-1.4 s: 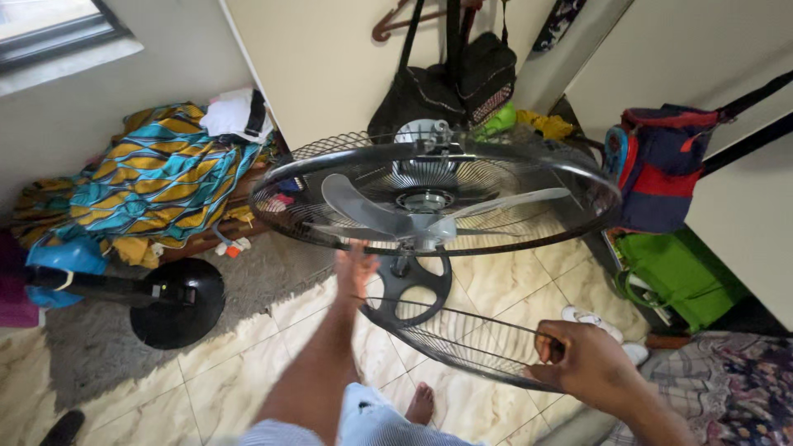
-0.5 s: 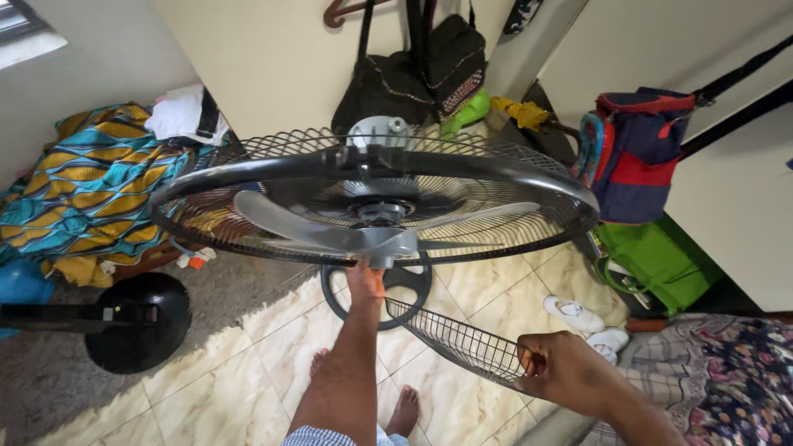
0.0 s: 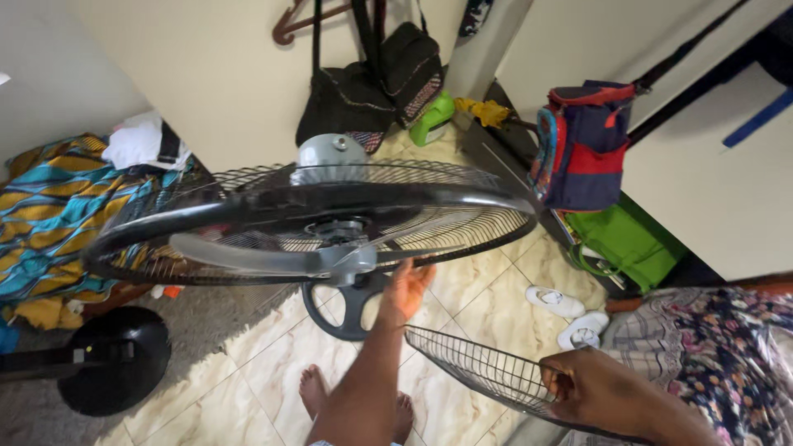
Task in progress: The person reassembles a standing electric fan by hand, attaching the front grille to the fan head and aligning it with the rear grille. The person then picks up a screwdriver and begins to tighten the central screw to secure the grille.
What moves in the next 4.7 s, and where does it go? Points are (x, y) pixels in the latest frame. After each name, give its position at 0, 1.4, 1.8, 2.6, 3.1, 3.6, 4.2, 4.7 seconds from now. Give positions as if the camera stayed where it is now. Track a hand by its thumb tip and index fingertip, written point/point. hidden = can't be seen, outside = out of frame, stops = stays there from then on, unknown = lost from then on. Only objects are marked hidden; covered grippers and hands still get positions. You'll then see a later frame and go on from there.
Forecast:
black wire front fan grille: (489, 374) (421, 319) (426, 330) (340, 407) (191, 388) (264, 366) (108, 424) (164, 376)
standing fan with grey motor and blades: (337, 225) (310, 211) (306, 214) (319, 240) (321, 253) (322, 249) (353, 247) (351, 245)
left hand: (408, 261)/(412, 257) (477, 232)/(451, 205) (471, 238)/(444, 201) (290, 326)/(262, 317) (216, 267)/(183, 239) (218, 251)/(196, 239) (170, 300)/(141, 292) (177, 279)/(118, 258)
right hand: (555, 408)/(564, 392) (494, 227)/(501, 220) (488, 222)/(504, 225) (476, 254)/(476, 204) (333, 262)/(338, 238) (354, 235)/(357, 225) (387, 233)/(388, 218) (370, 223)/(384, 209)

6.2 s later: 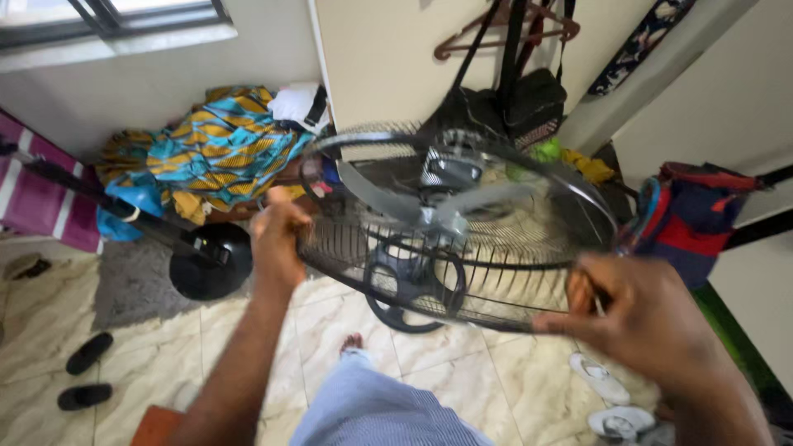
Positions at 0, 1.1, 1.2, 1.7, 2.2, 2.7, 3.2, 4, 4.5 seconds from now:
black wire front fan grille: (428, 282) (406, 280) (403, 281) (407, 280) (408, 267) (410, 260) (416, 249) (411, 243) (424, 245)
standing fan with grey motor and blades: (446, 198) (446, 198) (446, 198) (446, 198) (446, 198) (446, 198) (428, 198) (427, 200) (432, 204)
left hand: (296, 210)/(304, 223) (336, 235)/(357, 235) (336, 234)/(355, 234) (338, 232)/(356, 233) (343, 227)/(366, 221) (342, 224)/(370, 214) (339, 218)/(365, 208) stops
right hand: (544, 322)/(587, 306) (475, 327)/(509, 317) (477, 328)/(509, 320) (484, 329)/(526, 321) (479, 307)/(516, 302) (473, 286)/(499, 277) (463, 262)/(508, 221) (466, 223)/(523, 178) (485, 233)/(540, 177)

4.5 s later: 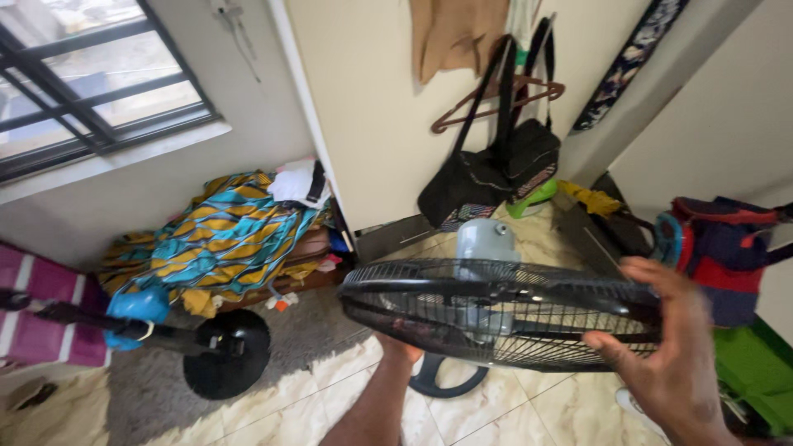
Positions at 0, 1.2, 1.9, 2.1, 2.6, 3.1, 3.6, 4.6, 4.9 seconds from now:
black wire front fan grille: (489, 334) (463, 319) (446, 308) (456, 301) (441, 306) (437, 308) (436, 314) stops
standing fan with grey motor and blades: (483, 282) (504, 275) (499, 269) (511, 264) (497, 267) (490, 266) (487, 273) (487, 271) (478, 273)
left hand: (377, 305)/(404, 285) (399, 287)/(422, 279) (388, 290)/(409, 278) (398, 281)/(428, 274) (390, 286)/(417, 275) (386, 288)/(412, 275) (384, 291)/(410, 278) stops
right hand: (586, 336)/(638, 270) (696, 365)/(675, 288) (695, 350)/(647, 282) (693, 338)/(636, 279) (678, 339)/(619, 278) (667, 343)/(648, 278) (672, 361)/(623, 292) (668, 362)/(635, 297) (632, 364)/(639, 292)

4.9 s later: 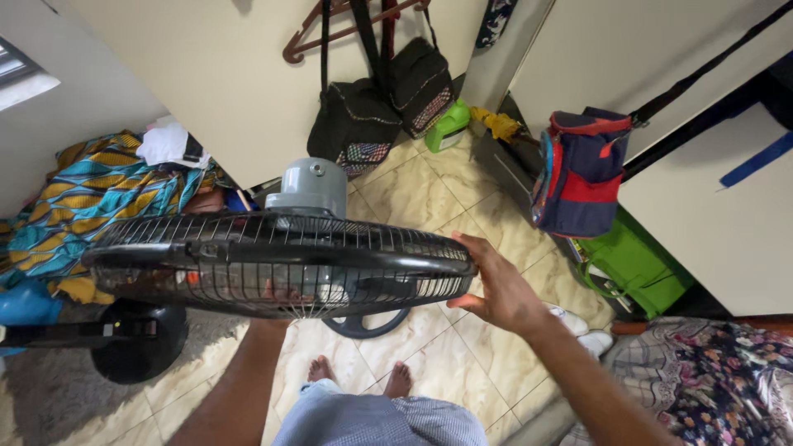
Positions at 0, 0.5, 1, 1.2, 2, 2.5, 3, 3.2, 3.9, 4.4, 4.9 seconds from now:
black wire front fan grille: (285, 291) (305, 289) (311, 313) (304, 312) (291, 313) (286, 321) (323, 313) (345, 315) (373, 310) (396, 289) (347, 288)
standing fan with grey motor and blades: (306, 238) (325, 234) (326, 253) (325, 253) (321, 255) (320, 260) (336, 257) (351, 257) (376, 257) (395, 244) (361, 236)
left hand: (249, 266)/(280, 247) (255, 273)/(287, 253) (274, 272)/(303, 252) (271, 272)/(301, 253) (328, 274)/(358, 256) (336, 271)/(366, 255) (245, 280)/(278, 257) (229, 278)/(262, 256) (200, 298)/(233, 271) (181, 339)/(152, 258) (173, 318)/(146, 240)
right hand: (447, 308)/(457, 233) (451, 307)/(463, 235) (447, 316)/(453, 244) (449, 316)/(456, 243) (455, 310)/(463, 240) (459, 312)/(464, 239) (459, 311)/(470, 243) (468, 313)/(481, 242) (474, 316)/(491, 254) (488, 306)/(501, 255) (449, 322)/(488, 234)

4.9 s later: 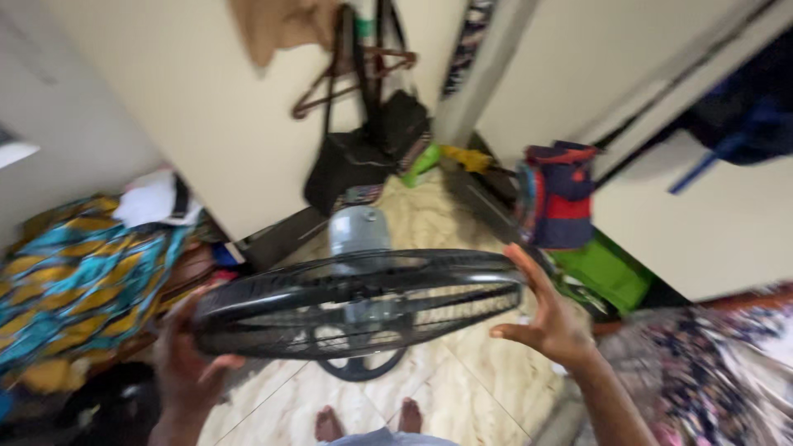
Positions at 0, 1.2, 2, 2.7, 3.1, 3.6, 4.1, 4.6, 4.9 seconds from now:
black wire front fan grille: (362, 326) (386, 312) (380, 302) stops
standing fan with grey motor and blades: (359, 275) (382, 263) (367, 240) stops
left hand: (238, 362)/(199, 288) (292, 346)/(213, 279) (386, 422)/(293, 408) outside outside outside outside outside outside
right hand: (493, 334)/(515, 251) (462, 324)/(481, 229) (464, 427)/(450, 414) outside outside outside outside outside outside/(556, 420)

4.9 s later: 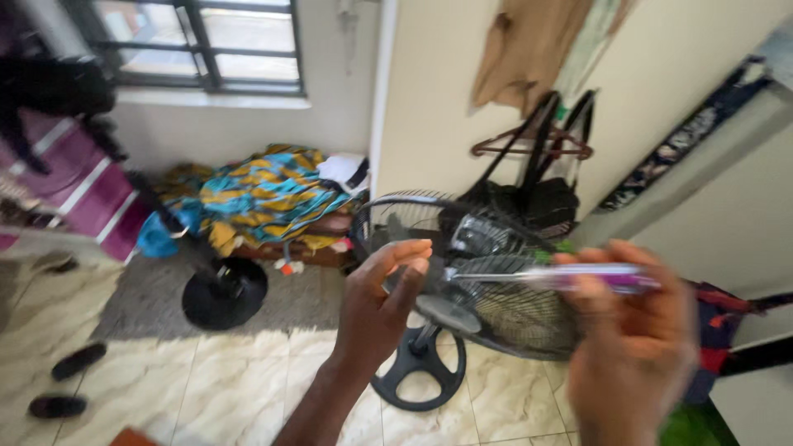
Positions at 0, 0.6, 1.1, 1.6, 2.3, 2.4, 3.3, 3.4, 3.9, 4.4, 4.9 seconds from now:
black wire front fan grille: (461, 297) (474, 324) (466, 325) (467, 322) (467, 322) (465, 324) (472, 322) (471, 322) (473, 324) (464, 322) (461, 320)
standing fan with grey motor and blades: (473, 254) (477, 284) (473, 287) (473, 285) (473, 285) (472, 287) (476, 289) (476, 289) (476, 289) (470, 286) (468, 286)
purple-handled screwdriver: (558, 276) (579, 266) (575, 262) (572, 264) (563, 277) (562, 277) (567, 270) (568, 272) (572, 276) (570, 270) (564, 273)
left hand: (422, 266)/(423, 248) (469, 249)/(471, 237) (461, 244)/(462, 233) (468, 248)/(466, 235) (469, 248)/(469, 235) (471, 249)/(469, 236) (474, 247)/(478, 231) (474, 248)/(478, 232) (476, 248)/(479, 231) (481, 283)/(482, 232) (479, 287)/(481, 234)
right hand: (582, 282)/(615, 253) (634, 267)/(647, 261) (629, 258)/(636, 252) (614, 257)/(634, 252) (634, 280)/(609, 297) (632, 276)/(611, 305) (636, 270)/(615, 275) (642, 269)/(614, 284) (645, 271)/(617, 281) (634, 276)/(615, 274) (622, 273)/(609, 276)

